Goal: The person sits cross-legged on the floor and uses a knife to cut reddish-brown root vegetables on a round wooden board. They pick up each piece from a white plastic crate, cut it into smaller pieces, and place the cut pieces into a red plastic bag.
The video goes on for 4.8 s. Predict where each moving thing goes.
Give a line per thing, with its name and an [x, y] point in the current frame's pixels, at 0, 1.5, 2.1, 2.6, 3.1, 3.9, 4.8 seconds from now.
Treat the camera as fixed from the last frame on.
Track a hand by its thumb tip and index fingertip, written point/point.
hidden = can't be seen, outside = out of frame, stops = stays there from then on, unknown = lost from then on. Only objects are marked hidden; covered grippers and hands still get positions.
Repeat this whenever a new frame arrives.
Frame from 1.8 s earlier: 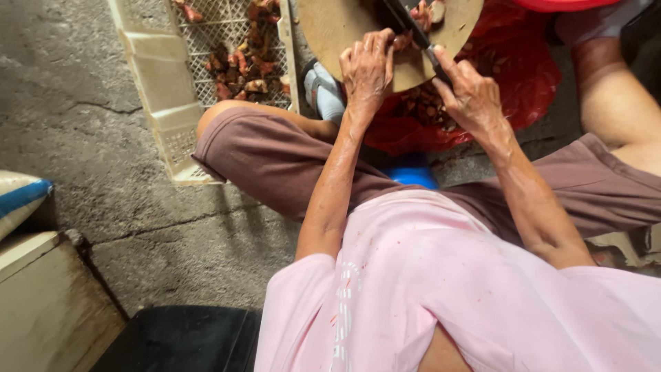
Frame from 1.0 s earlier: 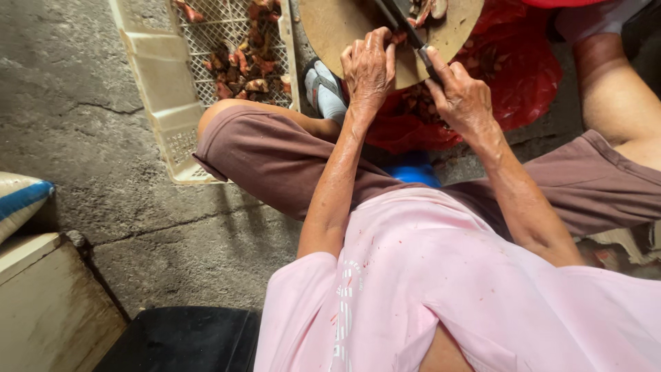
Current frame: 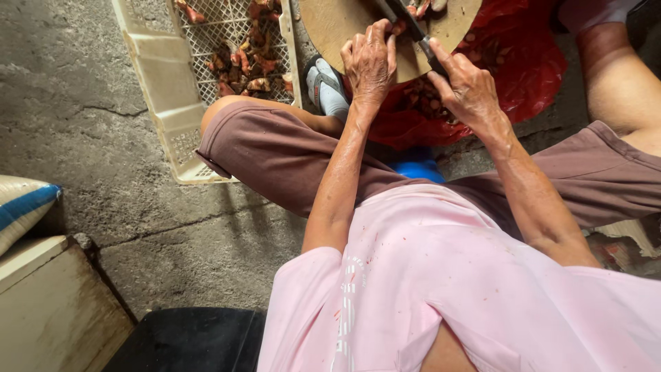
black-handled knife: [413, 28] outside outside outside outside [434, 28] [403, 36]
slender reddish-brown root: hidden hidden hidden hidden [183, 27] [374, 21] [374, 31]
left hand: [391, 37]/[385, 20] [131, 110]/[127, 109] [207, 80]/[211, 78] unknown
right hand: [430, 75]/[433, 36] [555, 40]/[580, 0] [499, 31]/outside [503, 51]/[522, 12] [482, 57]/[498, 20] [434, 66]/[450, 28] [419, 78]/[413, 43]

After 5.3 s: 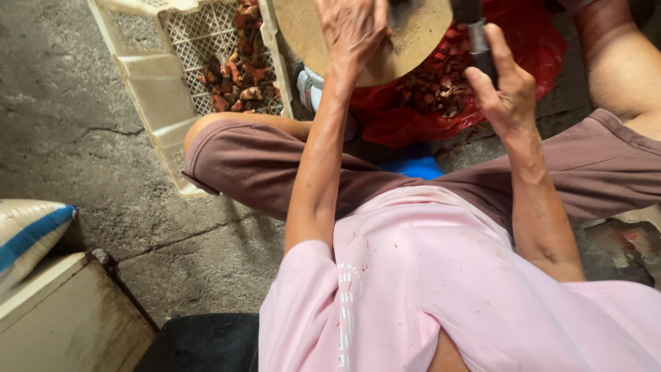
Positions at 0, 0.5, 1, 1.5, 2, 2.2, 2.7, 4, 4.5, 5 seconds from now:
black-handled knife: [474, 21] [520, 37] [404, 38] [421, 29] [399, 30] [404, 23] [406, 26] outside outside [516, 28]
slender reddish-brown root: [367, 29] [366, 33] [367, 32] [382, 24] [382, 23] [380, 22] [379, 21] hidden hidden hidden
right hand: [473, 71]/[495, 28] [508, 87]/[536, 51] [421, 88]/[426, 52] [428, 76]/[436, 41] [418, 73]/[420, 34] [424, 74]/[428, 38] [423, 78]/[428, 40] [547, 47]/[563, 1] [549, 56]/[564, 13] [513, 55]/[521, 21]

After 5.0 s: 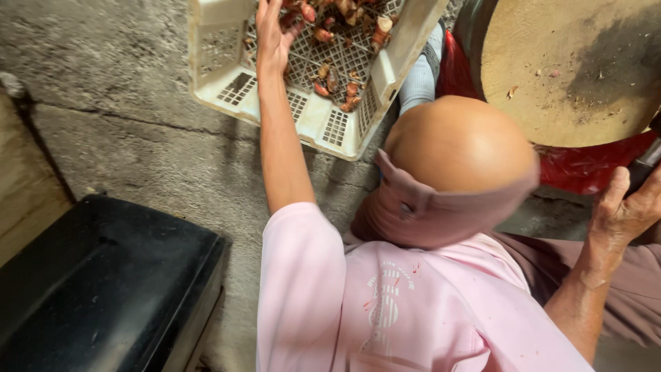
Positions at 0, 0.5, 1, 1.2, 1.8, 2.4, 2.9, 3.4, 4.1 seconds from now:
black-handled knife: [651, 155] [660, 80] [606, 109] [604, 114] [580, 97] [577, 104] [594, 111] [589, 111] hidden
large knobby reddish-brown root: hidden [421, 26] [540, 37] [538, 38] [547, 56] [530, 56] [541, 65] [540, 68] [519, 48]
left hand: outside [382, 53]/[388, 20] [520, 31]/[552, 11] [545, 22]/[520, 5] [549, 47]/[544, 36] [524, 55]/[523, 34] [529, 71]/[531, 64] [529, 67]/[532, 40] [494, 54]/[492, 44]
right hand: [623, 172]/outside [597, 147]/[648, 123] [568, 133]/[625, 120] [564, 138]/[621, 129] [549, 127]/[596, 97] [544, 132]/[594, 114] [559, 139]/[611, 125] [555, 145]/[602, 130] unknown

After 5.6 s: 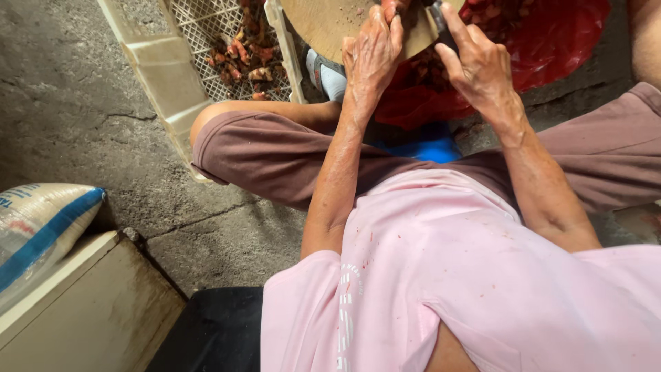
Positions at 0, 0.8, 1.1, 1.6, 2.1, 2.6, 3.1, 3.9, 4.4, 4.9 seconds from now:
black-handled knife: [434, 12] [447, 5] outside [435, 2] outside [430, 2] [426, 11] [408, 24] [398, 22] [400, 21]
large knobby reddish-brown root: [393, 7] outside outside outside outside outside [390, 3] [375, 11] [368, 9] [371, 6]
left hand: [394, 19]/[385, 20] [397, 11]/[385, 7] [397, 11]/[383, 2] outside/[386, 7] outside outside/[363, 7] [379, 20]/outside [373, 18]/[366, 9] [371, 20]/[362, 0] [369, 14]/outside
right hand: [438, 47]/[447, 6] [447, 49]/[457, 12] [449, 45]/[455, 6] [463, 54]/[458, 14] [455, 43]/[448, 3] outside [441, 60]/[448, 18] [423, 72]/[426, 30] [418, 68]/[416, 29] [419, 69]/[416, 32]

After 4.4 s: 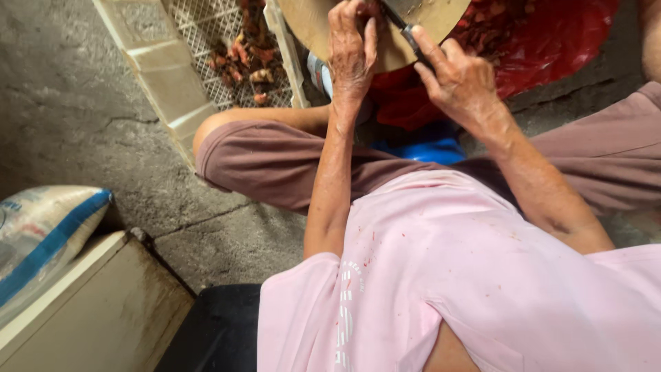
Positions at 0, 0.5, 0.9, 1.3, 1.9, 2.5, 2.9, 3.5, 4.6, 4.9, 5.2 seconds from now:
black-handled knife: [398, 21] [400, 19] [433, 25] [427, 31] [421, 27] [435, 17] [558, 39] [450, 25] outside outside outside
large knobby reddish-brown root: [368, 8] [370, 5] [369, 15] [364, 19] [359, 15] [355, 12] [339, 5] outside outside outside outside
left hand: [371, 20]/[361, 0] [369, 12]/outside [360, 29]/outside [365, 30]/[354, 9] [363, 9]/[354, 12] [338, 11]/outside [435, 1]/outside [351, 1]/outside outside outside outside
right hand: [418, 66]/[416, 27] [420, 67]/[416, 30] [436, 60]/[450, 18] [431, 64]/[442, 27] [424, 54]/[434, 16] [438, 47]/[447, 5] [541, 56]/[569, 12] [459, 72]/[475, 32] [442, 27]/outside [434, 37]/outside [441, 40]/outside

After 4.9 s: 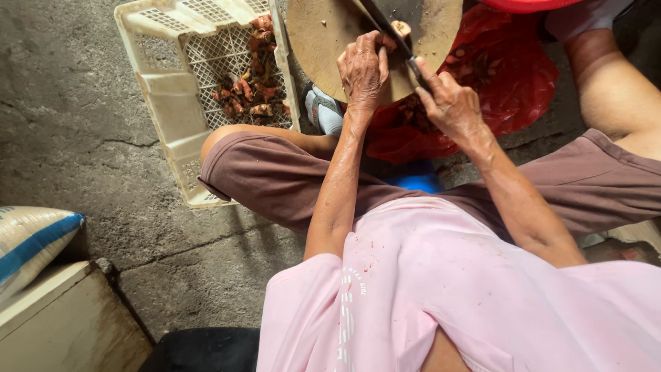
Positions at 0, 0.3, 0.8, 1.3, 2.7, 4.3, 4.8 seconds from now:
black-handled knife: [395, 37] [407, 38] [410, 44] [422, 33] [402, 52] [484, 23] hidden
right hand: [420, 90]/[418, 56] [426, 91]/[432, 57] [426, 91]/[431, 56] [449, 71]/[443, 39] [421, 97]/[421, 63] [497, 59]/[503, 21] [530, 68]/[525, 72]

